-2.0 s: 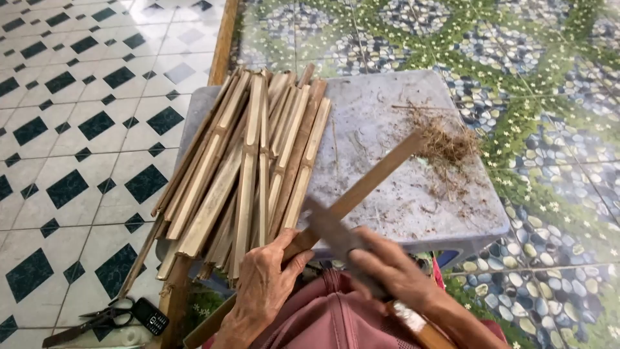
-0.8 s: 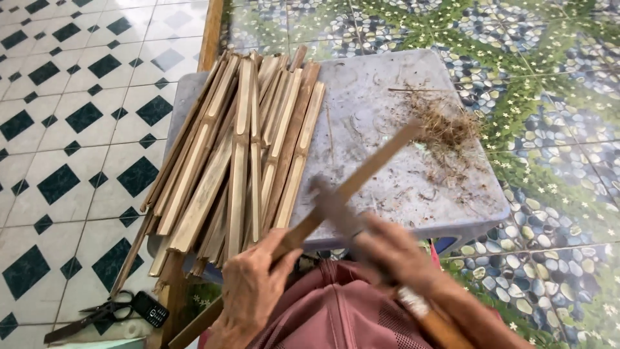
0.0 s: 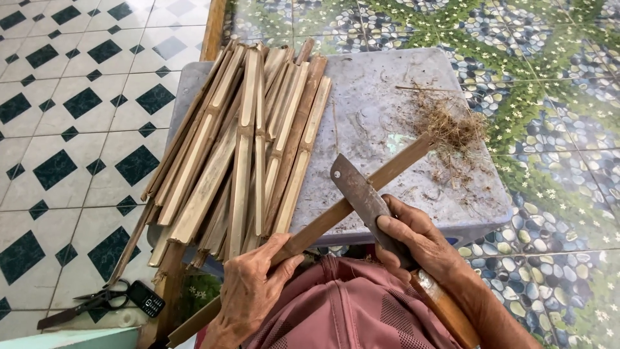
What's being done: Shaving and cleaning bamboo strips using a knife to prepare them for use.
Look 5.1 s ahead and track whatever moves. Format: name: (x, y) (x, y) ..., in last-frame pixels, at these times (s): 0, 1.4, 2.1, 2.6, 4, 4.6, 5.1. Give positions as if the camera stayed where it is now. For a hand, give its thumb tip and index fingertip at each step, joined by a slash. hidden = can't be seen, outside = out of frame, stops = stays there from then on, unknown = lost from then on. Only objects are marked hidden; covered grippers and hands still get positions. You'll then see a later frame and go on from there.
knife with wooden handle: (399, 250) (394, 261) (415, 238) (410, 238) (399, 251) (415, 239) (463, 211)
split bamboo strip: (295, 244) (293, 235) (280, 256) (274, 259) (284, 250) (269, 268) (266, 261)
left hand: (301, 257)/(290, 232) (299, 247)/(289, 231) (286, 266)/(287, 248) (280, 270)/(285, 261) (293, 260)/(296, 254) (275, 275)/(280, 274) (277, 276)/(280, 255)
right hand: (378, 221)/(376, 226) (374, 232)/(370, 234) (402, 209)/(387, 203) (396, 213)/(380, 206) (379, 226)/(370, 226) (397, 211)/(399, 218) (458, 179)/(453, 173)

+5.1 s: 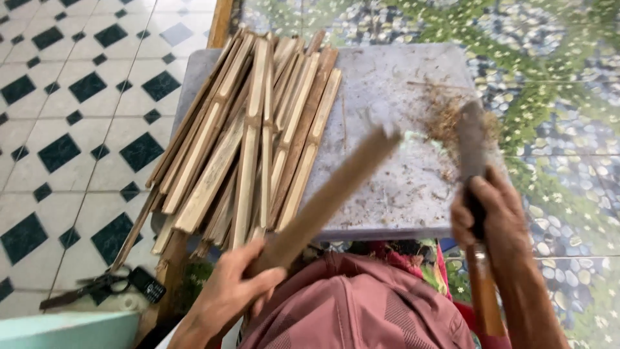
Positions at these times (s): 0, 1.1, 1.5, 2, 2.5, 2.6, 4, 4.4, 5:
knife with wooden handle: (476, 215) (401, 259) (425, 242) (401, 261) (449, 218) (469, 215) (436, 234) (408, 259) (417, 251)
split bamboo strip: (271, 258) (305, 235) (302, 242) (307, 248) (295, 258) (277, 240) (326, 238) (312, 239) (302, 234)
left hand: (282, 273)/(285, 252) (308, 255)/(309, 207) (305, 252)/(314, 217) (306, 261)/(318, 224) (294, 269)/(307, 231) (270, 252)/(286, 236) (280, 239)/(335, 221) (315, 260)/(313, 239) (307, 254)/(299, 224)
right hand: (471, 181)/(466, 176) (384, 230)/(375, 229) (408, 210)/(397, 210) (379, 232)/(376, 238) (443, 179)/(429, 180) (462, 173)/(453, 174) (425, 195)/(414, 183) (390, 226)/(379, 198) (402, 214)/(393, 193)

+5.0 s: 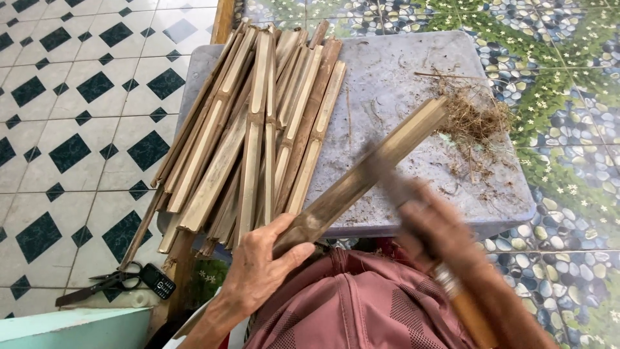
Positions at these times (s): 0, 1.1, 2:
knife with wooden handle: (424, 244) (411, 253) (421, 246)
split bamboo strip: (306, 228) (293, 209) (286, 214)
left hand: (311, 247)/(303, 217) (298, 228)/(280, 197) (289, 234)/(276, 205)
right hand: (408, 206)/(399, 185) (393, 224)/(380, 193) (407, 216)/(390, 190)

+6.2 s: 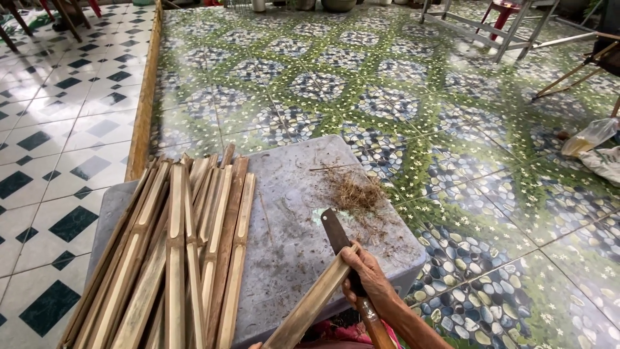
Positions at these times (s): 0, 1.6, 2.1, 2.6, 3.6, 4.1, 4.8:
knife with wooden handle: (356, 281) (355, 284) (358, 285) (361, 287) (373, 279) (353, 287) (355, 306)
split bamboo strip: (295, 325) (290, 328) (295, 325) (282, 341) outside outside (292, 218)
right hand: (344, 252)/(344, 261) (343, 253)/(338, 242) (343, 255)/(341, 258) (347, 251)/(344, 259) (369, 239)/(353, 236) (328, 302)/(325, 271) (324, 283)/(333, 269)

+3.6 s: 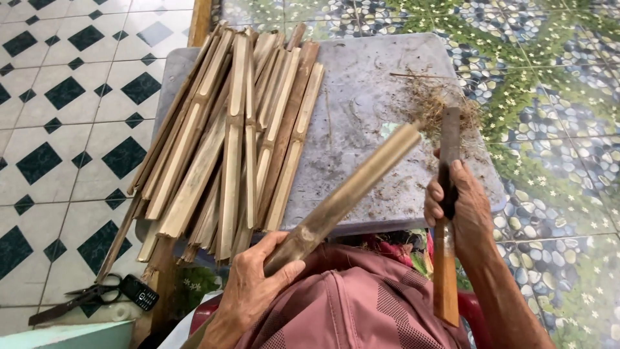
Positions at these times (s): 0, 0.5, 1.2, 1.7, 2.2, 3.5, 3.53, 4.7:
knife with wooden handle: (447, 208) (426, 210) (417, 230) (414, 226) (415, 195) (418, 215) (419, 216) (411, 229)
split bamboo strip: (302, 239) (270, 246) (370, 118) (367, 161) (344, 158) (340, 159) (340, 160) (335, 158)
left hand: (302, 263)/(296, 242) (283, 253)/(282, 228) (389, 242)/(362, 178) (367, 225)/(353, 187) (329, 243)/(330, 209) (319, 242)/(324, 220) (319, 242)/(324, 220) (313, 237)/(319, 212)
right hand: (459, 163)/(436, 156) (392, 217)/(397, 185) (389, 197)/(402, 186) (386, 192)/(395, 174) (389, 188)/(378, 164) (389, 199)/(380, 181) (389, 199)/(381, 182) (382, 216)/(374, 199)

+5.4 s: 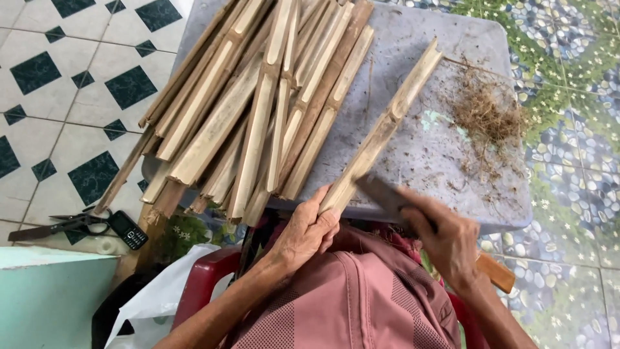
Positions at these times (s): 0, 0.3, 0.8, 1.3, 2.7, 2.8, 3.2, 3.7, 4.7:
knife with wooden handle: (433, 231) (467, 200) (476, 188) (461, 210) (447, 233) (460, 210) (453, 220) (438, 229) (421, 238)
left hand: (338, 210)/(344, 180) (340, 221)/(347, 183) (343, 233)/(341, 182) (349, 234)/(348, 185) (338, 223)/(343, 182) (338, 223)/(342, 181) (334, 221)/(337, 179) (335, 219)/(339, 179) (336, 215)/(341, 178)
right hand: (411, 213)/(409, 194) (440, 176)/(441, 156) (442, 158)/(443, 139) (432, 186)/(431, 167) (420, 208)/(415, 188) (432, 185)/(432, 165) (421, 197)/(417, 178) (411, 208)/(408, 188) (400, 222)/(396, 205)

